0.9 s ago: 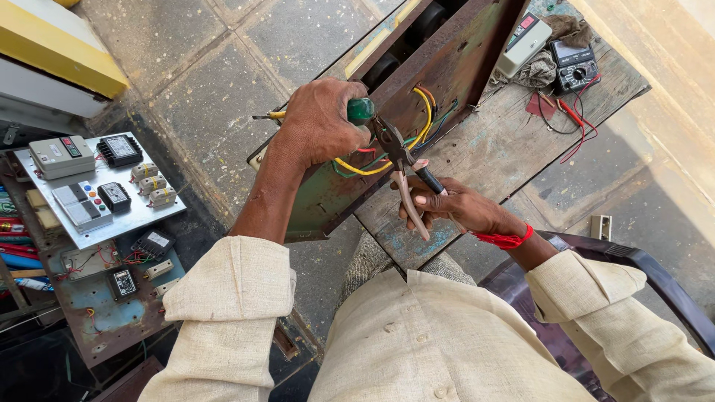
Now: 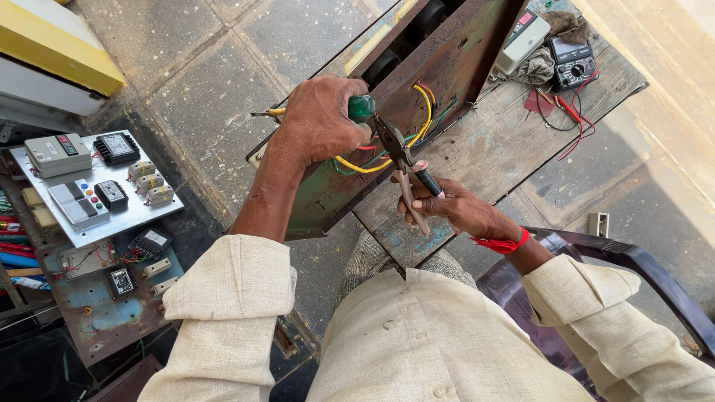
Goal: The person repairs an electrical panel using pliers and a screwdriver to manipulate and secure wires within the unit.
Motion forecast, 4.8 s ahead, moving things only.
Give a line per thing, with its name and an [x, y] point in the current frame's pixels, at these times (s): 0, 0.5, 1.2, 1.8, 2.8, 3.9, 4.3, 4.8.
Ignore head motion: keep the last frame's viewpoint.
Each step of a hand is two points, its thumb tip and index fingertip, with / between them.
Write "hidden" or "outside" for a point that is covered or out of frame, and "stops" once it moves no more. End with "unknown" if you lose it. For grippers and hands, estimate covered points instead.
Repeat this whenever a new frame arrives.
rusty brown electrical panel: [397, 98] [397, 95] [391, 89] [405, 82] [402, 90] [396, 83] [411, 98] [416, 101]
pliers with taped handle: [404, 169] [418, 162] [457, 100] [405, 145] [451, 176] [451, 136] [481, 64] [502, 68]
green-handled screwdriver with yellow shaft: [318, 109] [321, 108] [329, 112] [328, 112] [325, 110] [319, 113] [337, 132] [351, 154]
left hand: [363, 136]/[363, 95] [365, 135]/[366, 94] [368, 132]/[368, 126] [371, 128]/[367, 106] [370, 128]/[369, 97] [391, 122]/[366, 100] [388, 152]/[387, 117] [396, 171]/[400, 143]
right hand: [414, 203]/[403, 204] [423, 192]/[428, 202] [515, 105]/[536, 94] [397, 162]/[399, 163] [442, 187]/[431, 193] [436, 170]/[440, 149] [437, 91]/[458, 86] [434, 96]/[463, 78]

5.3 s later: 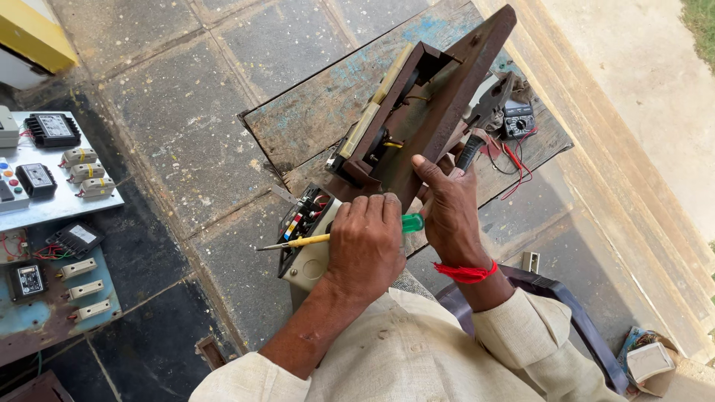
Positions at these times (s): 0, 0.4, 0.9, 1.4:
rusty brown electrical panel: [397, 173] [377, 173] [388, 182] [411, 200]
pliers with taped handle: [477, 134] [459, 104] [490, 123] [524, 160]
green-handled screwdriver with yellow shaft: [342, 236] [372, 231] [411, 238] [416, 224]
left hand: [394, 231]/[390, 207] [416, 205]/[406, 187] [458, 219]/[451, 200] [466, 213]/[453, 189]
right hand: [419, 162]/[432, 140] [418, 139]/[421, 111] [455, 150]/[465, 146] [492, 174]/[497, 184]

